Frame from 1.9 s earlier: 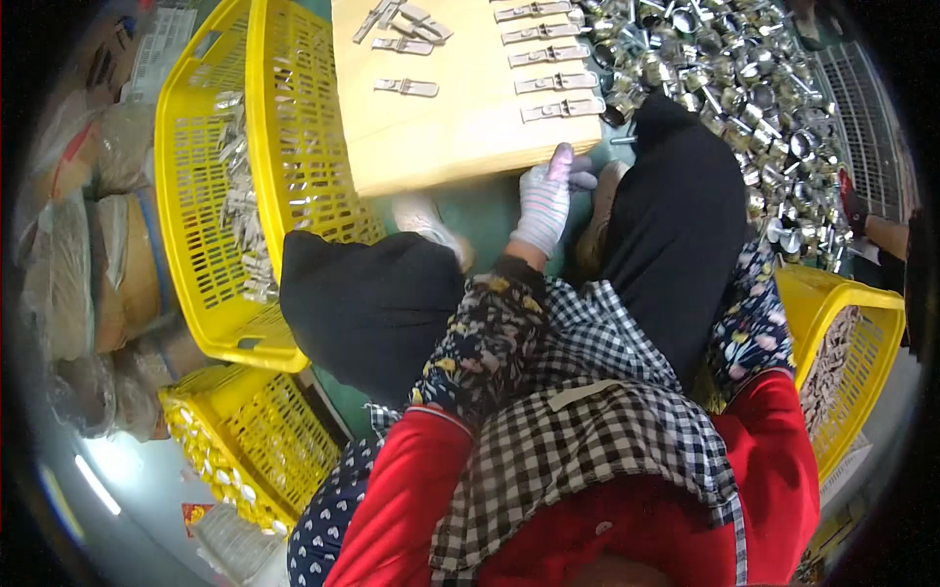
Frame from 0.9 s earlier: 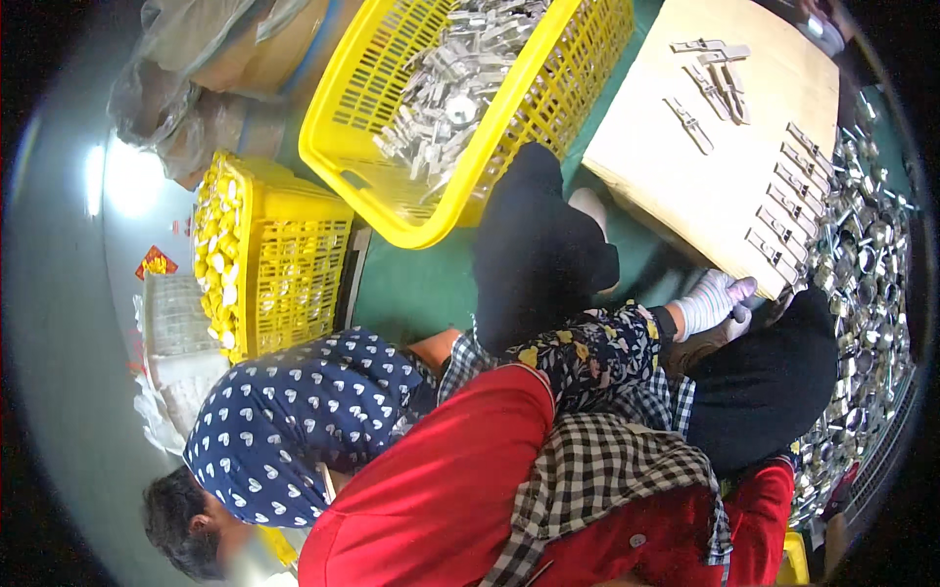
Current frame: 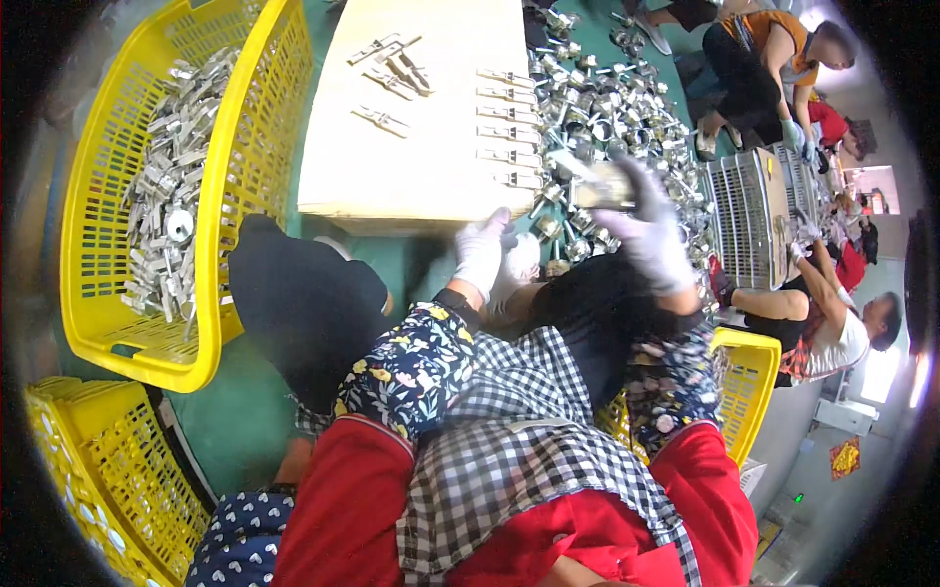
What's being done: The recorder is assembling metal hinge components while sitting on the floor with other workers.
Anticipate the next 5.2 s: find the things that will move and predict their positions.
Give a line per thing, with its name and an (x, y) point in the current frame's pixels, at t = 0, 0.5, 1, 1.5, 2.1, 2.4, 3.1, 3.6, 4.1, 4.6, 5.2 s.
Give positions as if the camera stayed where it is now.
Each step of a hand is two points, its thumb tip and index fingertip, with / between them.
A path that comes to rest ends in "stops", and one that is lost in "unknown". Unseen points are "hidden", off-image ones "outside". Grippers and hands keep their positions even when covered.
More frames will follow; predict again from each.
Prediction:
round metal holder with stem: (599, 188) (500, 156) (500, 159) (497, 159) (491, 156) (505, 165) (500, 147) (506, 131) (516, 99) (511, 103) (507, 95)
left hand: (503, 212)/(506, 221) (522, 230)/(518, 229) (515, 217)/(524, 228) (519, 211)/(526, 231) (516, 172)/(518, 194) (478, 127)/(466, 103) (510, 162)/(478, 152) (506, 141)/(489, 133) (504, 97)/(482, 121) (498, 95)/(494, 94) (476, 42)/(463, 70)
right hand: (602, 210)/(619, 157) (508, 179)/(507, 131) (506, 181)/(506, 136) (513, 184)/(503, 133) (508, 183)/(498, 139) (504, 186)/(498, 141) (509, 132)/(505, 134) (506, 148)/(513, 111) (509, 128)/(516, 102) (501, 118)/(516, 80) (515, 122)/(516, 78)

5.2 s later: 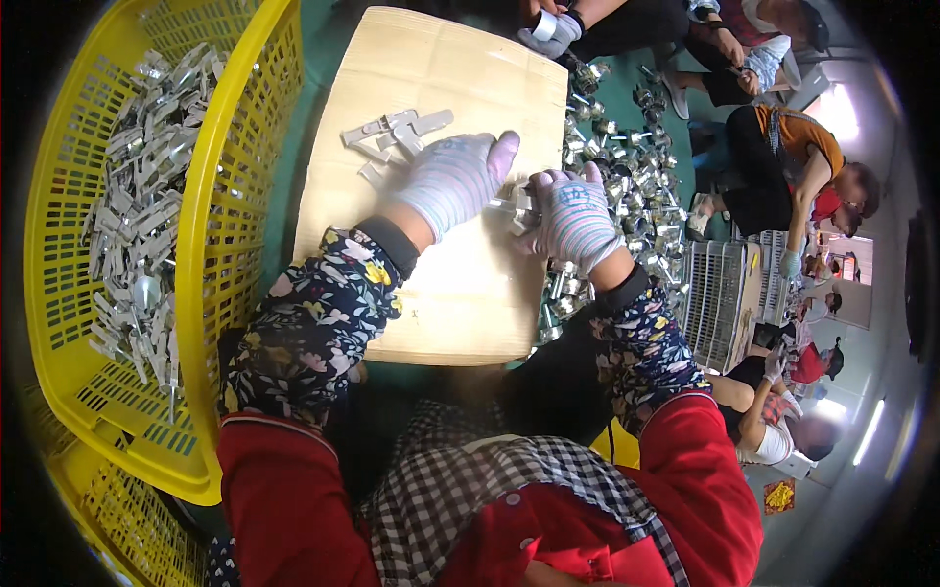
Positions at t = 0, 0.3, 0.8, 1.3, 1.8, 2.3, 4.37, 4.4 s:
round metal holder with stem: (526, 204) (533, 195) (531, 150) (522, 102) (514, 155) (484, 307) (519, 138) (519, 140)
left hand: (511, 144)/(483, 160) (536, 190)/(515, 189) (529, 142)/(513, 133) (528, 87)/(504, 95) (511, 144)/(500, 135) (485, 303)/(471, 287) (527, 110)/(501, 128) (521, 117)/(497, 130)
right hand: (527, 241)/(541, 182) (530, 236)/(532, 176) (531, 181)/(540, 146) (527, 124)/(540, 83) (517, 194)/(526, 156) (491, 339)/(502, 292) (526, 166)/(529, 138) (522, 172)/(526, 141)

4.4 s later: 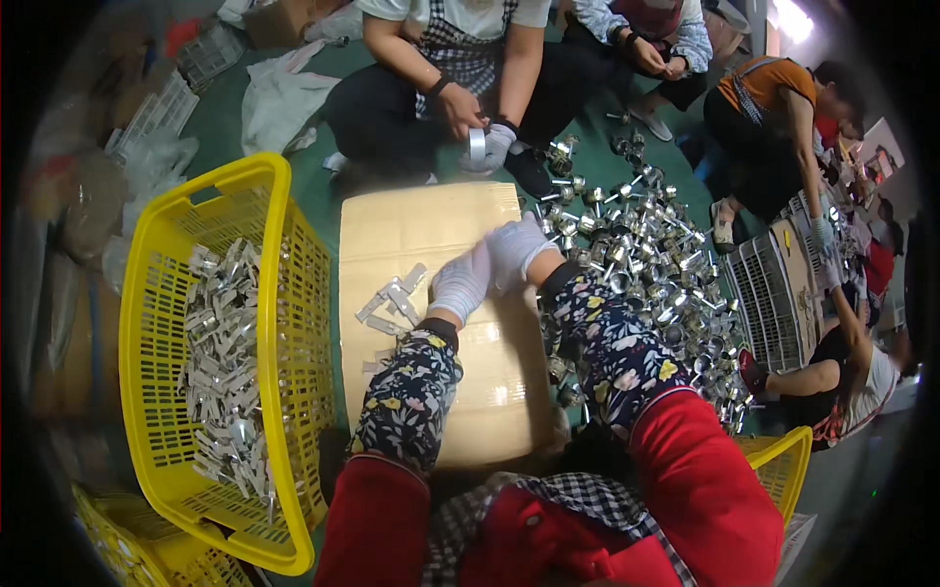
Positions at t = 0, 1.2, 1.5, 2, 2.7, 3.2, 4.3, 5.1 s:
round metal holder with stem: (495, 258) (492, 284) (493, 262) (490, 238) (486, 232) (490, 273) (522, 385) (482, 443)
left hand: (485, 241)/(480, 255) (483, 257)/(474, 278) (491, 249)/(481, 258) (489, 227)/(476, 235) (478, 206)/(467, 229) (484, 253)/(477, 269) (484, 426)/(483, 405) (452, 479)/(483, 488)
right hand: (504, 285)/(503, 256) (498, 295)/(500, 267) (504, 290)/(510, 265) (503, 268)/(507, 242) (502, 251)/(501, 224) (509, 299)/(507, 272) (600, 335)/(532, 326) (545, 473)/(537, 462)

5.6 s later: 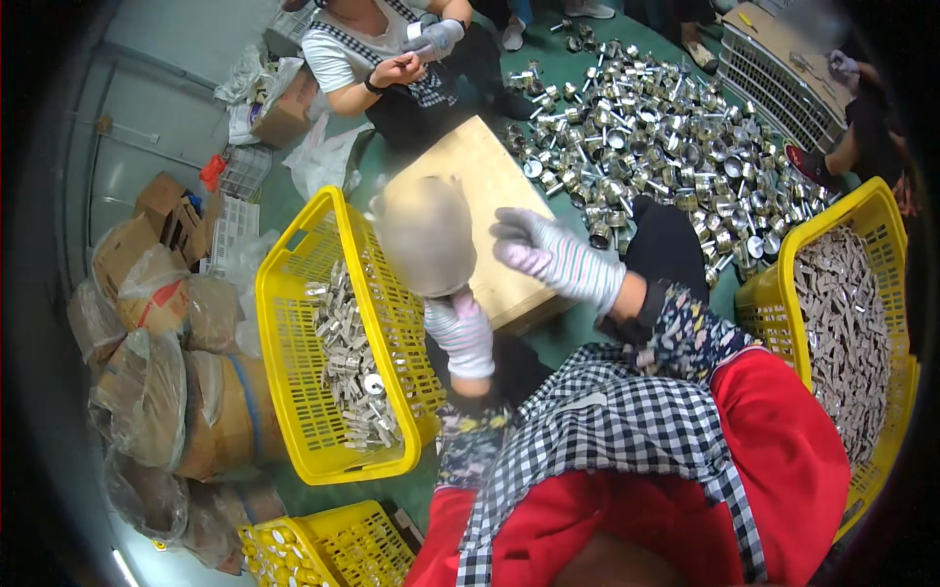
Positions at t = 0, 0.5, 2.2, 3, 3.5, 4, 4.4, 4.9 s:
round metal holder with stem: (429, 242) (501, 259) (494, 253) (497, 238) (503, 244) (494, 241) (495, 228) (509, 229)
left hand: (464, 288)/(459, 279) (499, 307)/(533, 316) (543, 294)/(527, 255) (506, 270)/(491, 242) (459, 288)/(486, 232) (490, 292)/(489, 242) (453, 265)/(521, 272) (464, 261)/(546, 265)
right hand: (488, 267)/(498, 219) (550, 261)/(466, 252) (528, 268)/(471, 229) (496, 286)/(499, 203) (551, 188)/(481, 186) (541, 211)/(495, 188) (513, 239)/(480, 218) (542, 202)/(508, 204)

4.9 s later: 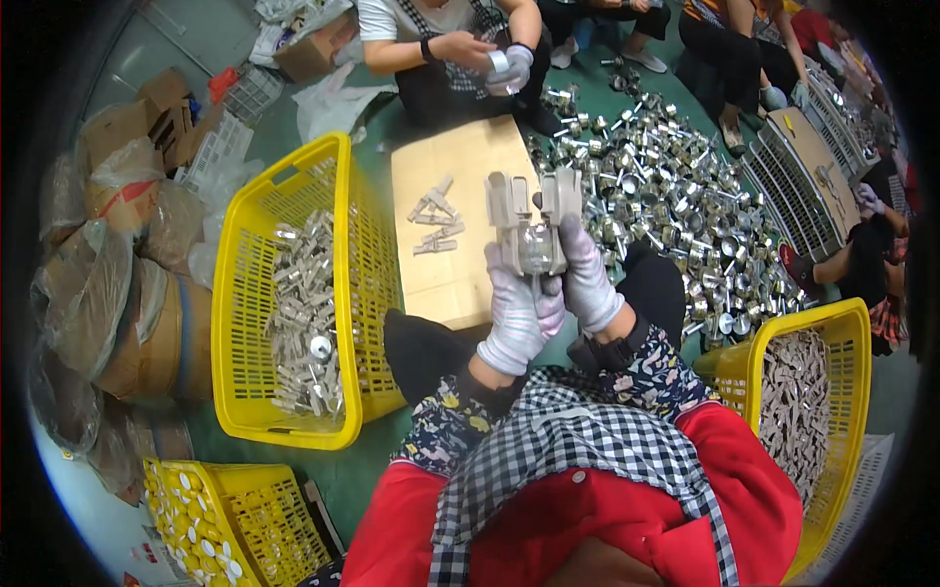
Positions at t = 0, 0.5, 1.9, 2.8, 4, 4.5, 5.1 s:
round metal holder with stem: (533, 232) (557, 205) hidden hidden hidden hidden hidden
left hand: (478, 249)/(554, 278) (556, 272)/(541, 250) (453, 196)/(465, 202) (501, 132)/(505, 144) (513, 293)/(519, 305) stops
right hand: (579, 218)/(536, 208) (567, 235)/(547, 220) (607, 282)/(605, 270) (655, 273)/(637, 263) (755, 454)/(781, 455) (715, 439)/(744, 431) (710, 438)/(723, 423)

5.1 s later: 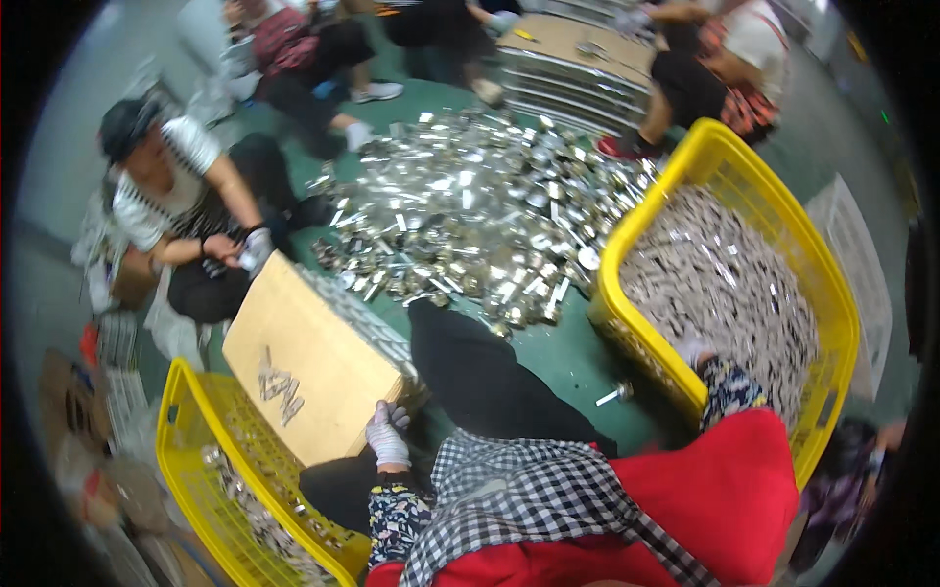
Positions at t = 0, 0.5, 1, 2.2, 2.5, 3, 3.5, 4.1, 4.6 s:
handful of metal hinge pieces: hidden hidden (753, 273) (302, 374) (301, 419) (304, 397) stops
left hand: (377, 402)/(388, 408) (392, 397)/(405, 397) (400, 388)/(411, 388) (435, 375)/(425, 364) (430, 380)/(428, 368) (404, 386)/(417, 386) (388, 403)/(397, 404) (390, 401)/(399, 403) (398, 393)/(408, 399)
right hand: (663, 360)/(665, 338) (683, 318)/(679, 316) (757, 251)/(757, 251) (295, 374)/(300, 364) (287, 395)/(297, 389) (643, 171)/(659, 144) (643, 322)/(665, 271) (661, 314)/(665, 290) (733, 267)/(734, 262)

